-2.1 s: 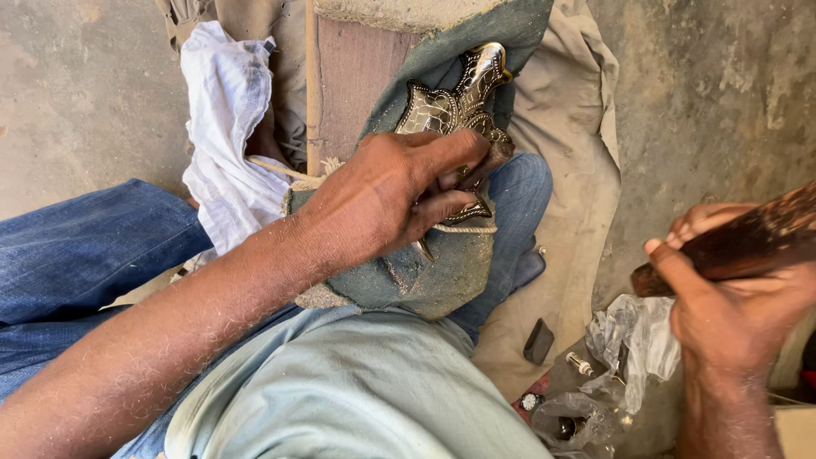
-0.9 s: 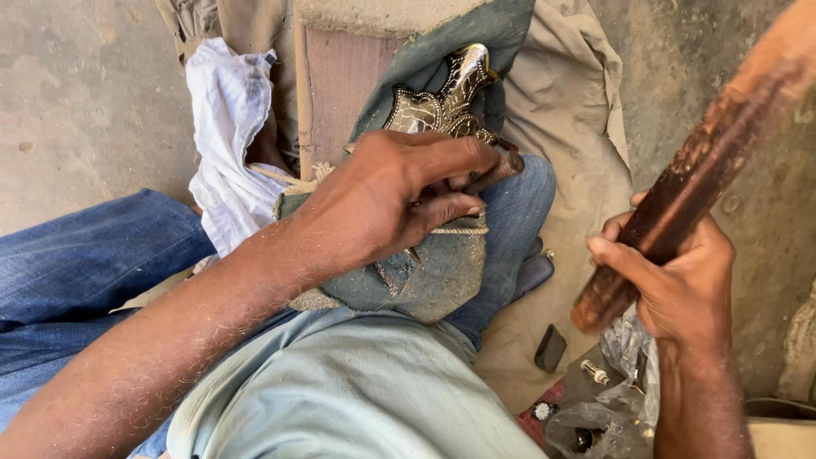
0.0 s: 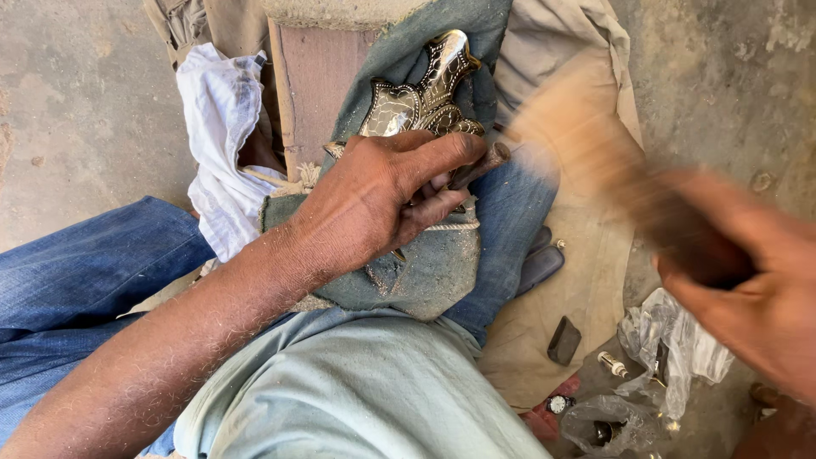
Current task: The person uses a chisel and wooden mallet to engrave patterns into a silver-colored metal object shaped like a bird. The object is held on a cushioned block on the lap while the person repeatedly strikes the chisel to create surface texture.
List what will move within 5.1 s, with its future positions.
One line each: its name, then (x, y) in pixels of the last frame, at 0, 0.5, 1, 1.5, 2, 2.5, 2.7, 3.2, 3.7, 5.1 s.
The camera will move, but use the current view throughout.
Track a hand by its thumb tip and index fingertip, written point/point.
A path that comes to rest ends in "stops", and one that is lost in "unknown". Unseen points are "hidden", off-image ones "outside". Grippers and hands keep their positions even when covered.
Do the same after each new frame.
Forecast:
wooden mallet stick: (631, 185) (631, 208) (719, 236) (624, 189) (691, 210) (622, 266) (597, 281) (695, 299) (636, 306) (642, 320)
small metal chisel: (479, 168) (488, 173) (485, 157) (493, 174) (494, 188) (500, 212) (502, 218) (504, 223) (508, 233) (507, 239)
left hand: (457, 201)/(477, 148) (463, 204)/(491, 154) (465, 199)/(478, 151) (470, 207)/(492, 158) (471, 224)/(508, 171) (475, 239)/(518, 195) (469, 243)/(517, 199) (470, 250)/(525, 205) (467, 251)/(510, 221) (479, 254)/(548, 228)
right hand: (655, 264)/(650, 191) (647, 272)/(655, 206) (651, 257)/(686, 198) (640, 276)/(666, 240) (587, 296)/(613, 263) (570, 340)/(599, 307) (565, 350)/(595, 323) (572, 335)/(602, 317) (553, 362)/(576, 340) (550, 341)/(576, 326)

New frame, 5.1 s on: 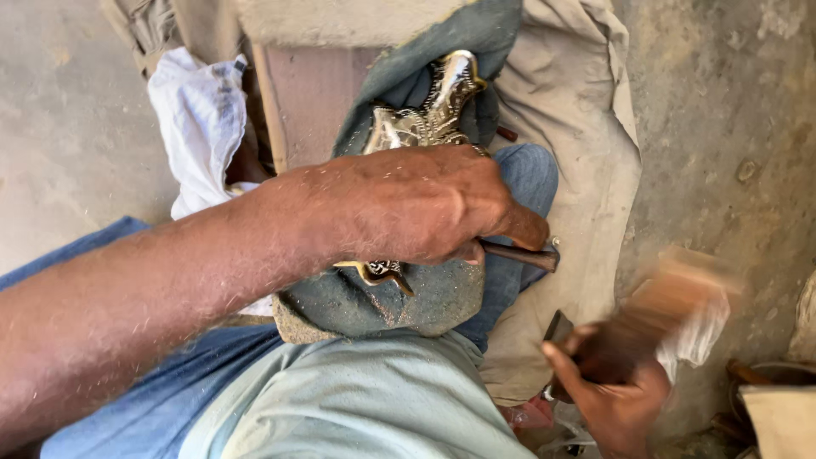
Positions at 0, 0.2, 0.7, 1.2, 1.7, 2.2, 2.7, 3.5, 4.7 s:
wooden mallet stick: (644, 321) (577, 310) (579, 317) (633, 267) (695, 224) (616, 227) (698, 246) (671, 254) (599, 268)
small metal chisel: (516, 254) (514, 254) (522, 258) (526, 204) (526, 213) (528, 213) (530, 221) (534, 235) (533, 240)
left hand: (488, 269)/(557, 242) (474, 270)/(543, 250) (484, 272)/(554, 251) (495, 240)/(528, 194) (498, 240)/(541, 198) (498, 237)/(543, 195) (495, 247)/(548, 203) (503, 259)/(560, 222) (498, 263)/(553, 229)
right hand: (553, 342)/(579, 327) (530, 356)/(560, 346) (522, 352)/(542, 337) (568, 312)/(594, 289) (632, 265)/(657, 246) (607, 279)/(628, 251) (601, 278)/(630, 260) (590, 283)/(614, 269) (596, 290)/(614, 269)

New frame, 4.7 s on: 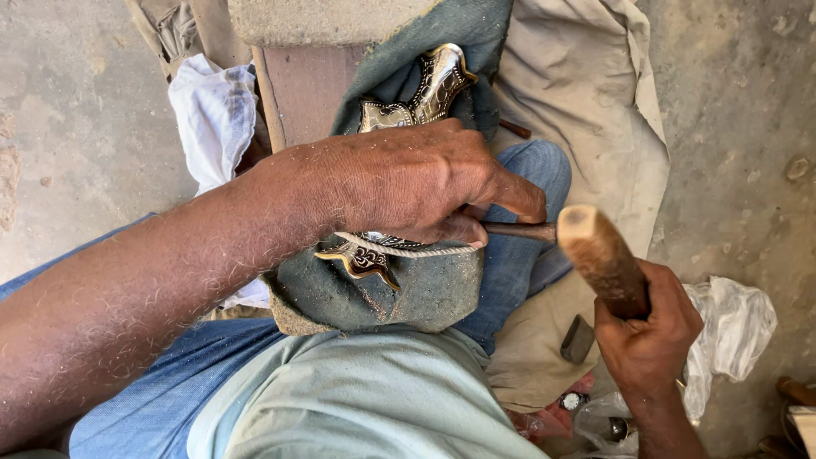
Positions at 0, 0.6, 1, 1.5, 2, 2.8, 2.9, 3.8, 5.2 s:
wooden mallet stick: (606, 264) (703, 253) (694, 289) (707, 265) (683, 242) (621, 318) (560, 299) (571, 274) (564, 203)
small metal chisel: (516, 229) (518, 223) (518, 218) (516, 203) (486, 196) (491, 242) (489, 251) (499, 215) (481, 190)
left hand: (482, 254)/(537, 218) (488, 249)/(536, 210) (482, 247)/(534, 204) (489, 230)/(530, 189) (460, 228)/(498, 182) (456, 246)/(515, 232) (463, 239)/(513, 245) (485, 244)/(532, 208) (466, 219)/(493, 177)
right hand: (604, 287)/(621, 263) (588, 285)/(623, 270) (605, 277)/(640, 264) (606, 272)/(645, 255) (583, 281)/(615, 254) (532, 300)/(546, 307) (518, 305)/(540, 304) (509, 294)/(524, 286) (587, 255)/(591, 227)

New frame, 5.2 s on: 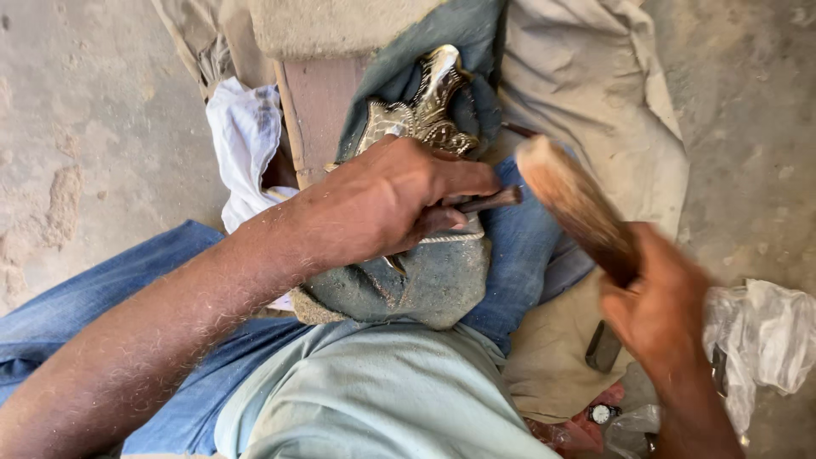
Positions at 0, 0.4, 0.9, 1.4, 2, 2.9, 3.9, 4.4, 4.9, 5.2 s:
wooden mallet stick: (580, 214) (526, 278) (501, 388) (501, 388) (501, 388) (707, 208) (643, 198) (583, 269) (590, 260) (726, 162)
small metal chisel: (487, 201) (338, 243) (408, 295) (418, 300) (394, 288) (520, 175) (520, 178) (182, 145) (238, 195) (364, 102)
engraved silver bird-shaped ornament: (414, 131) (414, 131) (414, 131) (422, 183) (422, 181) (433, 155) stops
left hand: (471, 230)/(499, 188) (330, 262)/(340, 230) (383, 290)/(398, 253) (390, 298)/(406, 251) (370, 281)/(385, 240) (496, 216)/(514, 168) (493, 213)/(516, 166) (211, 191)/(190, 168) (269, 209)/(261, 174) (382, 147)/(371, 98)
right hand: (611, 268)/(614, 239) (509, 311)/(541, 259) (458, 296)/(495, 260) (451, 325)/(454, 279) (483, 267)/(489, 219) (599, 289)/(641, 231) (661, 263)/(690, 199) (544, 301)/(562, 265) (560, 287)/(576, 258) (650, 255)/(694, 189)

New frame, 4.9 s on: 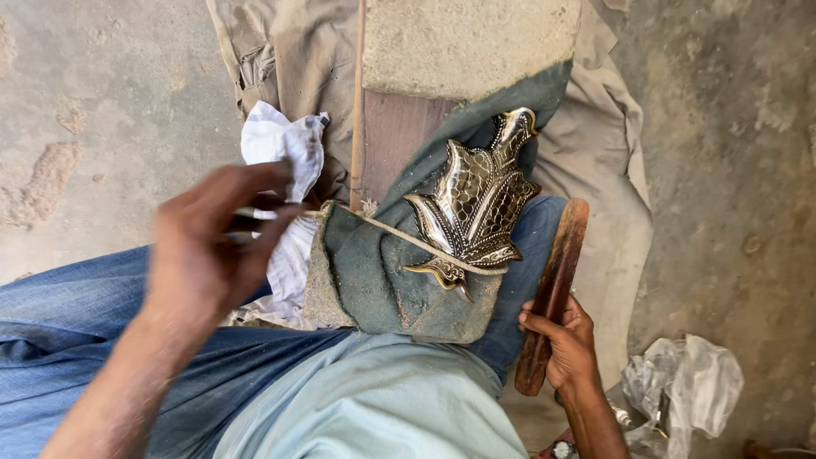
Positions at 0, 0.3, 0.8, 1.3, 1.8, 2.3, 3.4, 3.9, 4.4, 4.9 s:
wooden mallet stick: (552, 293) (684, 228) (639, 30) (728, 7) (545, 52) (550, 35) (567, 81) (582, 65) (743, 163) (708, 232)
small metal chisel: (261, 204) (406, 136) (401, 129) (400, 122) (403, 131) (402, 124) (404, 136) (377, 125) (448, 188) (462, 207)
left hand: (290, 221)/(289, 186) (417, 178)/(411, 133) (415, 167)/(398, 124) (412, 164)/(400, 113) (417, 167)/(398, 114) (416, 166)/(399, 113) (417, 169)/(402, 120) (405, 169)/(385, 112) (443, 220)/(458, 166) (450, 241)/(478, 193)
right hand: (525, 316)/(539, 290) (622, 294)/(656, 245) (641, 143)/(660, 48) (658, 114)/(678, 74) (659, 123)/(600, 64) (630, 114)/(579, 48) (691, 123)/(629, 68) (650, 161)/(648, 77) (637, 287)/(676, 218) (649, 321)/(681, 279)

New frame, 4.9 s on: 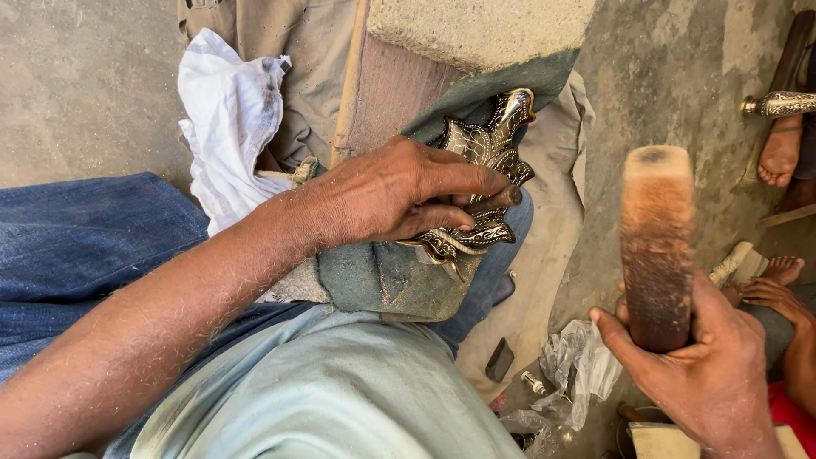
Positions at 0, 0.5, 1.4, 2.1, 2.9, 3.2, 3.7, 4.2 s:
wooden mallet stick: (658, 249) (691, 236) (602, 258) (656, 240) (602, 249) (618, 235) (616, 233) (594, 236)
right hand: (605, 316)/(633, 284) (624, 305)/(657, 277) (613, 326)/(641, 297) (628, 305)/(647, 285) (617, 323)/(644, 301) (623, 309)/(654, 283) (611, 304)/(637, 276) (612, 300)/(637, 278)

